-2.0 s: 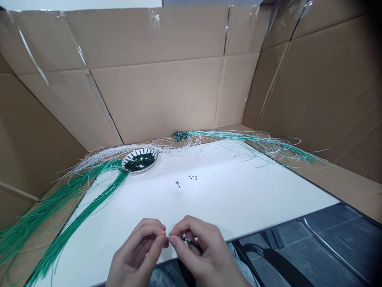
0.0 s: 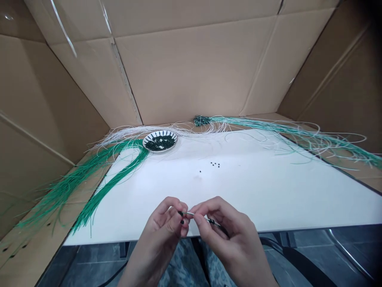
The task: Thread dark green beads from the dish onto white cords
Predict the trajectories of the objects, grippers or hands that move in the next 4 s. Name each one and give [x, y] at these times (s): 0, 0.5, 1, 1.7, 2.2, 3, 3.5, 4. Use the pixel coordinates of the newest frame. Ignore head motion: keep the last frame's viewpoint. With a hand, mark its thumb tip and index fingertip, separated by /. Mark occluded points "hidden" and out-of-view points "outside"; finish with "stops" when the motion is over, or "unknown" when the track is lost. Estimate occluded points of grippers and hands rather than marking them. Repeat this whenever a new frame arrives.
cord strung with dark green beads: [209, 220] [204, 230] [205, 232] [207, 234] [210, 238] [211, 240] [212, 240] [209, 232]
pinch of dark green beads: [181, 215] [174, 222] [177, 223] [179, 225] [184, 229] [185, 231] [187, 232] [187, 225]
left hand: [184, 212]/[180, 213] [177, 219]/[174, 219] [182, 222]/[178, 221] [190, 225]/[185, 225] [195, 229]/[188, 228] [197, 232]/[190, 230] [198, 233]/[193, 231] [196, 226]/[191, 221]
right hand: [193, 214]/[193, 223] [188, 225]/[185, 232] [188, 226]/[183, 233] [189, 228]/[189, 238] [193, 229]/[190, 240] [195, 233]/[188, 244] [196, 233]/[189, 241] [188, 228]/[189, 240]

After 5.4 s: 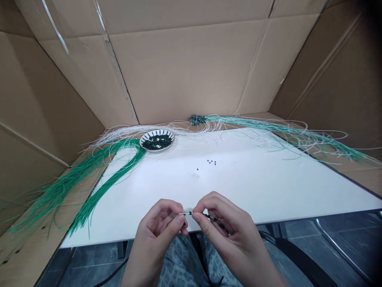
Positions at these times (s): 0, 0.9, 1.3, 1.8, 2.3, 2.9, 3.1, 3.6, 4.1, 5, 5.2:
cord strung with dark green beads: [208, 217] [208, 219] [207, 220] [212, 216] [207, 225] [209, 228] [209, 228] [208, 231] [208, 231] [209, 230] [211, 231]
left hand: [188, 212]/[181, 216] [192, 216]/[184, 220] [193, 217]/[185, 221] [193, 219]/[183, 210] [189, 215]/[178, 207] [192, 217]/[178, 210] [191, 218]/[179, 210] [191, 218]/[183, 214] [191, 216]/[183, 214] [187, 212]/[171, 204] [190, 215]/[171, 204]
right hand: [194, 211]/[192, 222] [193, 216]/[189, 225] [192, 220]/[189, 226] [198, 216]/[199, 223] [190, 223]/[194, 231] [192, 225]/[194, 231] [192, 226]/[193, 232] [191, 228]/[190, 235] [187, 226]/[190, 238] [191, 220]/[199, 235] [193, 220]/[201, 236]

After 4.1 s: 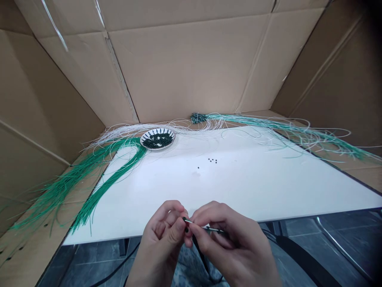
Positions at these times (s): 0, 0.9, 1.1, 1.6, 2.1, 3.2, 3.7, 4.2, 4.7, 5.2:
cord strung with dark green beads: [209, 229] [211, 228] [212, 229] [215, 234] [217, 228] hidden hidden hidden [233, 198] [215, 214]
pinch of dark green beads: [185, 222] [181, 219] [182, 221] [182, 225] [175, 216] hidden hidden hidden hidden hidden
left hand: [192, 214]/[185, 212] [188, 210]/[172, 202] [191, 214]/[172, 202] [189, 214]/[169, 203] [180, 211]/[167, 197] [11, 258]/[18, 241] [154, 151]/[153, 146] [161, 143]/[158, 139] [178, 146]/[175, 142] [191, 201]/[184, 188]
right hand: [188, 225]/[191, 236] [193, 219]/[200, 233] [194, 218]/[202, 234] [196, 222]/[204, 239] [197, 219]/[206, 236] unknown

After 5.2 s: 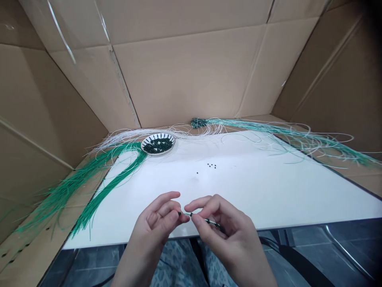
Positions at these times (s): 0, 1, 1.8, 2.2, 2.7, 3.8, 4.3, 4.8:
cord strung with dark green beads: [208, 221] [197, 242] [198, 240] [198, 240] [197, 235] [230, 214] [272, 212] [283, 213]
left hand: [184, 208]/[180, 194] [175, 226]/[160, 207] [175, 226]/[159, 212] [174, 230]/[161, 215] [177, 229]/[170, 220] [206, 196]/[208, 203] [204, 170]/[201, 170] [209, 164]/[206, 160]
right hand: [191, 214]/[201, 226] [173, 235]/[187, 250] [181, 234]/[186, 248] [181, 237]/[187, 249] [178, 234]/[186, 243] [214, 210]/[217, 217] [254, 203]/[257, 217] [261, 205]/[265, 216]

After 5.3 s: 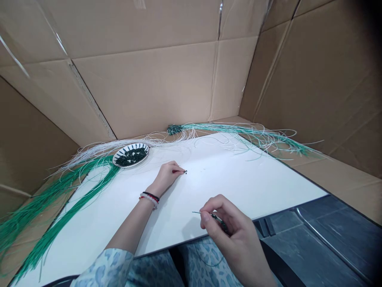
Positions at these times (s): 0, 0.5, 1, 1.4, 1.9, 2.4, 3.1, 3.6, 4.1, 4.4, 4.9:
cord strung with dark green beads: [215, 218] [213, 217] [212, 217] [208, 209] [170, 225] [147, 240] [145, 243] [140, 248] [142, 248] [142, 247] [146, 239]
pinch of dark green beads: [183, 171] [183, 171] [183, 171] [173, 184] [142, 223] [116, 239] [112, 243] [106, 247] [107, 246] [108, 247] [116, 237]
left hand: [184, 171]/[184, 169] [186, 172]/[186, 169] [187, 170]/[186, 167] [183, 168]/[184, 169] [149, 220]/[152, 215] [126, 236]/[135, 232] [123, 242]/[133, 236] [118, 242]/[129, 242] [120, 242]/[128, 244] [124, 244]/[128, 245] [133, 231]/[135, 232]
right hand: [200, 211]/[203, 222] [197, 210]/[199, 221] [197, 210]/[200, 222] [194, 202]/[197, 211] [157, 221]/[157, 229] [137, 238]/[132, 249] [137, 240]/[133, 249] [133, 247]/[124, 258] [135, 247]/[128, 256] [135, 245]/[130, 255] [135, 237]/[129, 246]

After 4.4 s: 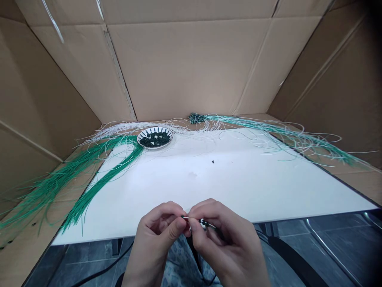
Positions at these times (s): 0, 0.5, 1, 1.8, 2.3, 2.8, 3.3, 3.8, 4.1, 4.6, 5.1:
cord strung with dark green beads: [204, 222] [202, 216] [203, 219] [201, 220] [201, 222] [204, 223] [203, 230] [204, 229] [202, 227] [200, 216] [196, 212]
pinch of dark green beads: [183, 216] [181, 208] [174, 207] [179, 212] [179, 213] [183, 217] [179, 220] [181, 220] [181, 219] [180, 209] hidden
left hand: [193, 216]/[185, 218] [190, 206]/[186, 207] [177, 204]/[168, 193] [188, 208]/[171, 197] [188, 210]/[171, 199] [193, 215]/[178, 204] [188, 219]/[178, 211] [188, 217]/[177, 209] [190, 216]/[176, 209] [188, 207]/[176, 204] [180, 205]/[174, 209]
right hand: [190, 220]/[189, 228] [188, 212]/[186, 219] [191, 213]/[192, 223] [188, 216]/[187, 223] [187, 217]/[187, 224] [190, 219]/[188, 226] [187, 228]/[188, 238] [189, 228]/[189, 237] [186, 224]/[189, 236] [182, 216]/[184, 221] [175, 213]/[169, 210]

